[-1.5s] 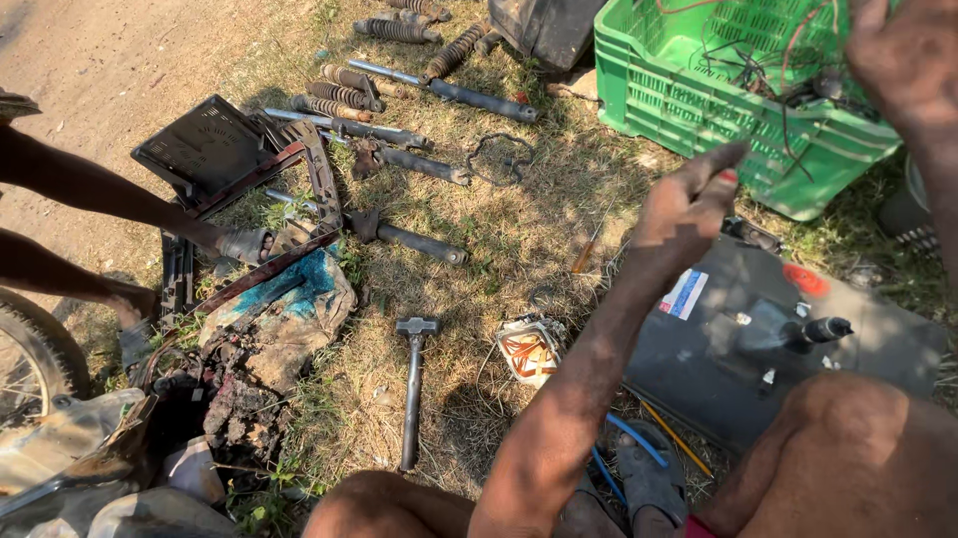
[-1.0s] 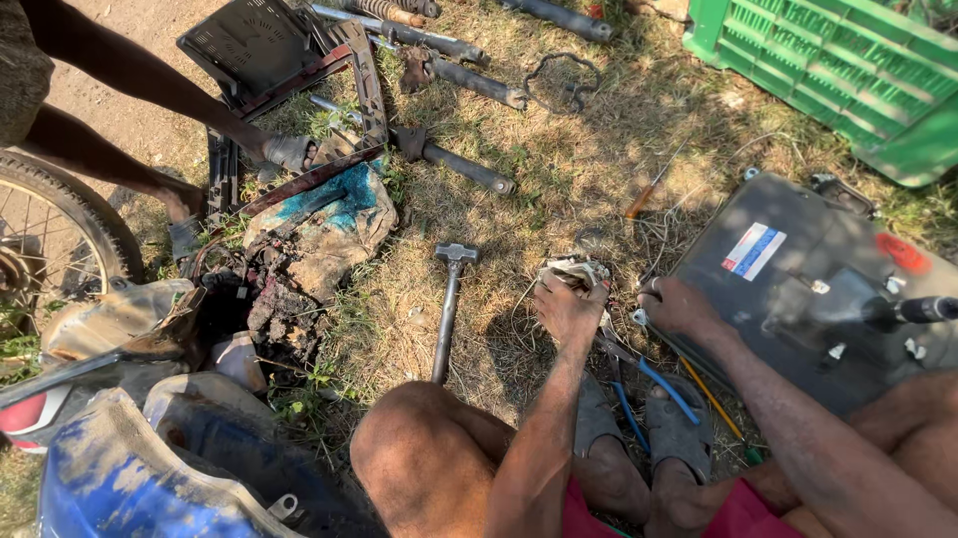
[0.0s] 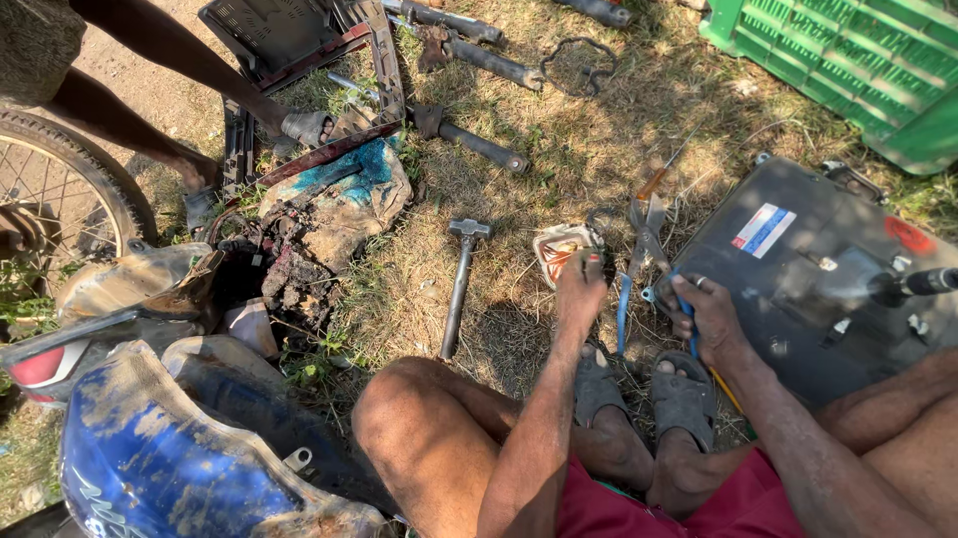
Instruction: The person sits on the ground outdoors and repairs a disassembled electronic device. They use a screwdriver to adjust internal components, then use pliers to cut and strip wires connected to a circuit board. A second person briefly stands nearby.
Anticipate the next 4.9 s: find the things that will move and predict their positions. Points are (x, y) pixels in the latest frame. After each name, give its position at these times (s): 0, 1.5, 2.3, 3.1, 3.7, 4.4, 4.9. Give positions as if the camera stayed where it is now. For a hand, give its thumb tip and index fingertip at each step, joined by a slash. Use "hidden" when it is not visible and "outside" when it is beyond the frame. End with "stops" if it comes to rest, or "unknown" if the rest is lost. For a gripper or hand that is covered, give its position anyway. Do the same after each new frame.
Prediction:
small steel sledge hammer: (461, 273) (461, 273) (461, 273) (448, 266) (460, 264) (616, 198) (647, 229)
blue-handled tin snips: (651, 262) (762, 241) (630, 308) (589, 251) (582, 268) (594, 267) (612, 275)
blue handle sleeve: (623, 314) (680, 267) (621, 275) hidden hidden hidden hidden
left hand: (588, 257)/(590, 256) (646, 252)/(685, 267) (629, 269)/(635, 266) (612, 259)/(617, 254) (611, 236)/(615, 232) (601, 240)/(614, 245) (610, 261)/(618, 244)
right hand: (675, 282)/(668, 292) (795, 187)/(778, 194) (620, 308)/(608, 318) (451, 289)/(436, 273) (455, 314)/(461, 306) (642, 254)/(647, 203) (672, 281)/(675, 229)

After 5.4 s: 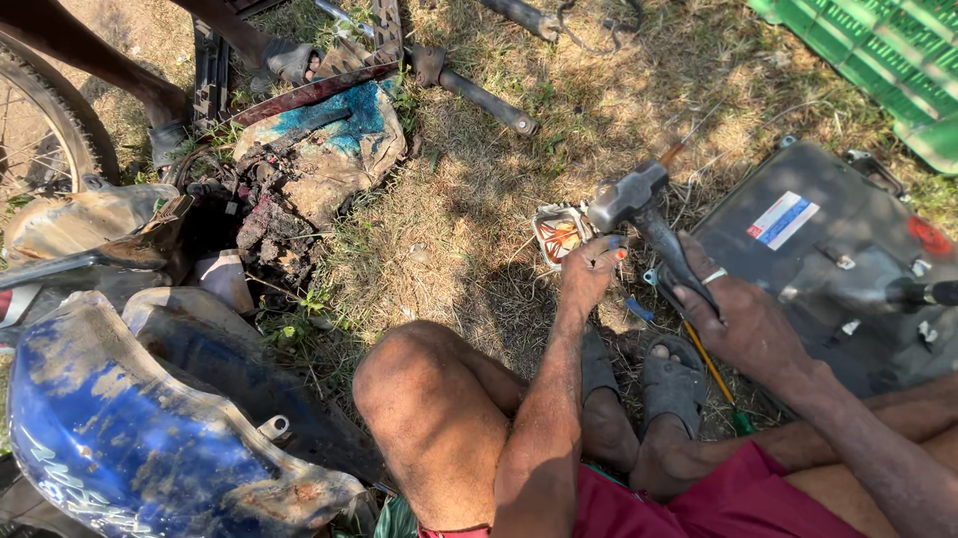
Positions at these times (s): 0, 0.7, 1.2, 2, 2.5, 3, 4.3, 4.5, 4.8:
small steel sledge hammer: (660, 239) (654, 261) (656, 251) (652, 269) (732, 299) (729, 373) (768, 307) (717, 289) (688, 298)
blue-handled tin snips: (621, 272) (626, 277) (623, 276) (625, 292) (649, 328) (637, 322) (616, 266) (618, 280) (619, 291)
left hand: (625, 252)/(621, 239) (624, 258)/(619, 254) (627, 256)/(624, 244) (622, 264)/(616, 261) (647, 339)/(664, 314) (645, 333)/(654, 302) (615, 250)/(599, 224) (609, 261)/(611, 251) (604, 273)/(611, 254)
right hand: (684, 298)/(689, 238) (681, 301)/(675, 247) (691, 296)/(683, 238) (679, 325)/(666, 275) (715, 311)/(727, 278) (705, 367)/(726, 348) (706, 309)/(729, 300) (682, 290)/(695, 277) (670, 294)/(671, 286)

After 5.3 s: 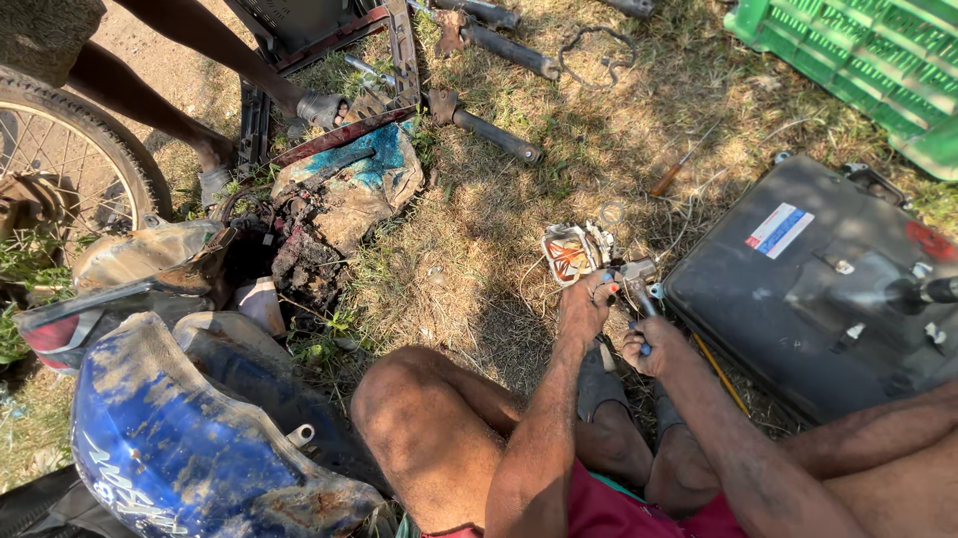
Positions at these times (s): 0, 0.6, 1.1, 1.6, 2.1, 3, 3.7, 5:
blue-handled tin snips: (621, 306) (612, 291) (707, 247) (772, 235) (776, 242) (784, 235) (705, 245) (667, 278)
blue handle sleeve: (608, 279) (574, 252) (547, 264) (590, 272) (620, 275) (635, 276) (639, 280) (633, 269)
left hand: (611, 285)/(616, 270) (587, 249)/(588, 241) (544, 255)/(542, 250) (594, 273)/(584, 258) (621, 282)/(607, 268) (634, 276)/(616, 280) (623, 318)/(627, 308) (620, 306)/(625, 291)
right hand: (625, 319)/(628, 317) (631, 325)/(632, 321) (697, 282)/(701, 262) (769, 261)/(750, 259) (781, 256)/(759, 259) (787, 257)/(761, 255) (724, 269)/(699, 280) (665, 298)/(679, 303)

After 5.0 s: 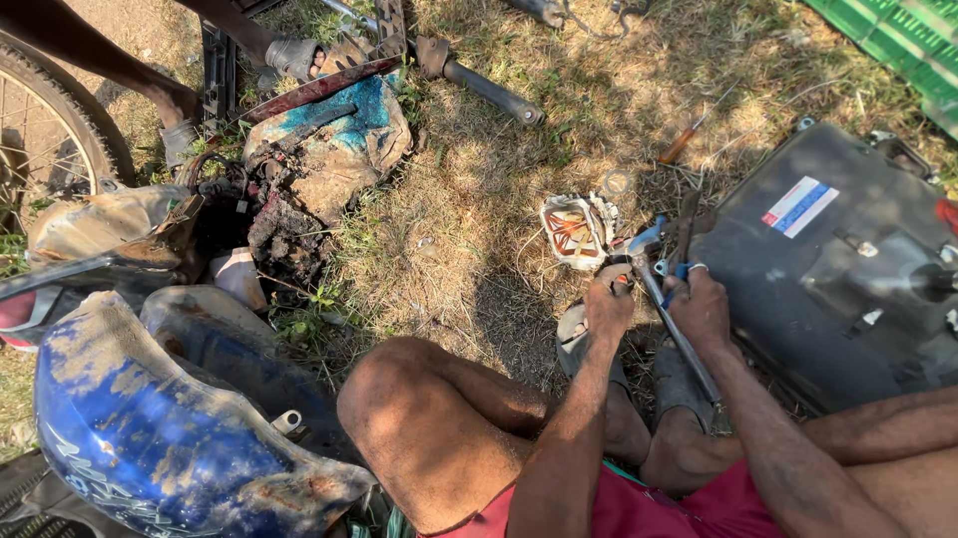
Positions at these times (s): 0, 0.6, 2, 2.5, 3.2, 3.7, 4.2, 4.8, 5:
blue-handled tin snips: (677, 254) (661, 242) (728, 215) (672, 275) (645, 287) (654, 295) stops
blue handle sleeve: (641, 244) (636, 242) (657, 216) (637, 302) (632, 332) (628, 323) stops
white plastic yoke with copper coil: (579, 230) (579, 230) (579, 230) (579, 230) (588, 221) (658, 213) (730, 201) outside outside
left hand: (624, 281)/(629, 265) (615, 287)/(622, 270) (626, 239)/(626, 228) (604, 260)/(576, 243) (574, 238)/(569, 225) (613, 237)/(626, 215) (674, 218)/(683, 199) outside outside
right hand: (671, 274)/(686, 279) (674, 266)/(685, 267) (724, 241)/(708, 253) (677, 281)/(679, 292) (654, 270)/(663, 258) (716, 233)/(701, 223) (789, 217)/(787, 198) outside outside

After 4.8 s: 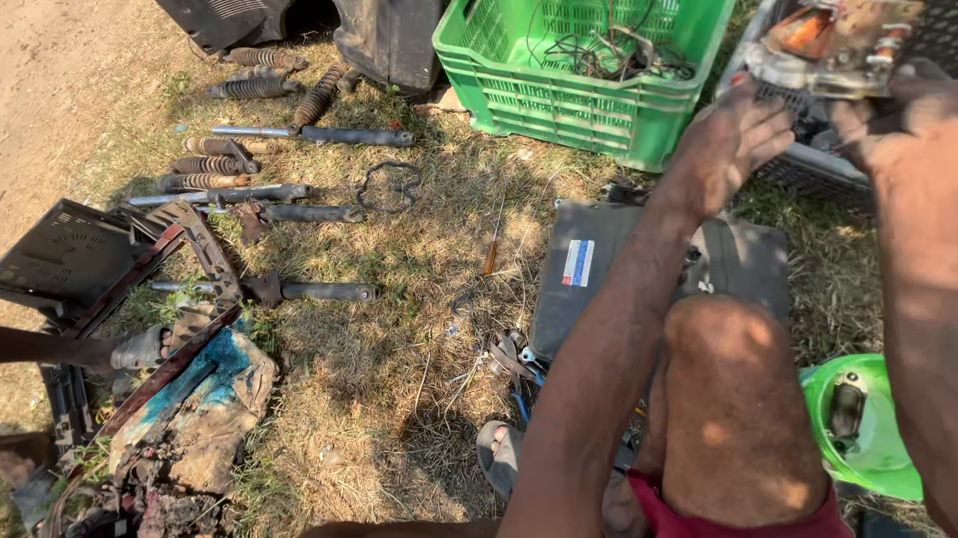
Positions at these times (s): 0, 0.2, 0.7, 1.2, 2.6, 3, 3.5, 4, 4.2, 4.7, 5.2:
white plastic yoke with copper coil: (828, 48) (861, 90) hidden hidden hidden hidden hidden hidden hidden hidden hidden
thin white wire: (502, 243) (502, 243) (502, 243) (502, 243) (502, 243) (502, 243) (502, 243) (467, 261) (524, 239) (552, 247) (532, 280)
left hand: (734, 89)/(751, 86) (689, 162)/(702, 155) (526, 341)/(522, 343) (507, 402)/(484, 393) (527, 367)/(522, 371) (510, 375)/(505, 391) (498, 378)/(456, 383) (506, 313)/(457, 290) (524, 291)/(524, 267) (518, 221)/(525, 226) (515, 274)/(527, 275)
right hand: (900, 53)/(863, 52) (835, 116)/(828, 112) (511, 317)/(511, 309) (514, 402)/(514, 385) (531, 414)/(535, 403) (529, 414)/(529, 384) (526, 320)/(519, 317) (462, 268)/(460, 270) (513, 248)/(509, 252) (605, 232)/(590, 227) (526, 235)/(517, 233)

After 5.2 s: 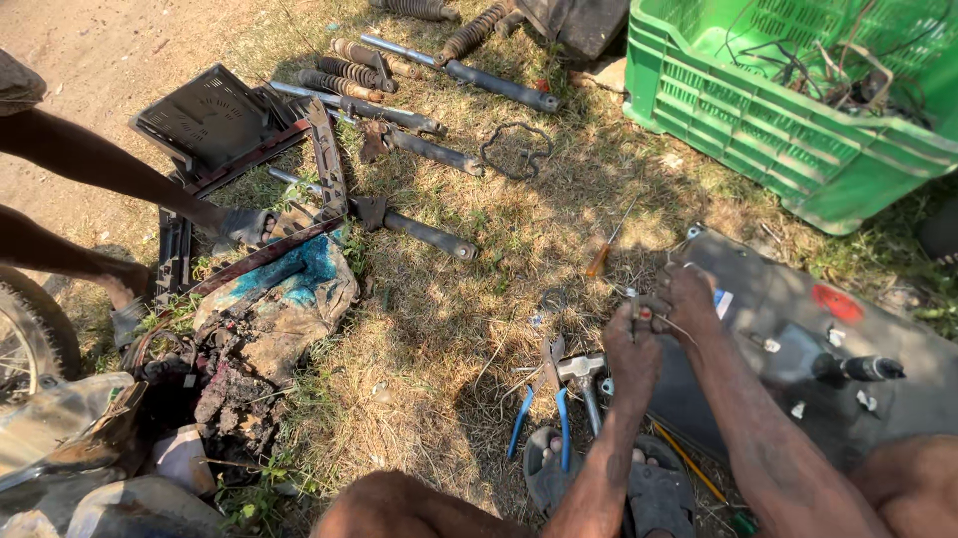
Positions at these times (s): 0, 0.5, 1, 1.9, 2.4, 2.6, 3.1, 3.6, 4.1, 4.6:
thin white wire: (656, 311) (627, 281) (587, 289) (662, 384) (618, 382) (625, 388) (615, 509) (658, 373) (817, 493) (824, 418)
white plastic ring frame: hidden hidden (585, 309) (547, 356) (565, 358) (569, 363) (548, 343) (595, 360) outside hidden
left hand: (649, 303)/(663, 309) (597, 297)/(610, 290) (545, 326)/(499, 331) (545, 336)/(557, 331) (544, 322)/(561, 329) (550, 321)/(571, 325) (524, 301)/(536, 303) (569, 302)/(612, 306) (712, 366)/(720, 339) (759, 423)/(758, 413)
right hand: (669, 261)/(659, 255) (635, 185)/(624, 178) (602, 232)/(589, 234) (682, 364)/(663, 362) (623, 384)/(618, 380) (630, 383)/(612, 386) (664, 432)/(648, 464) (628, 381)/(628, 376) outside outside/(894, 385)

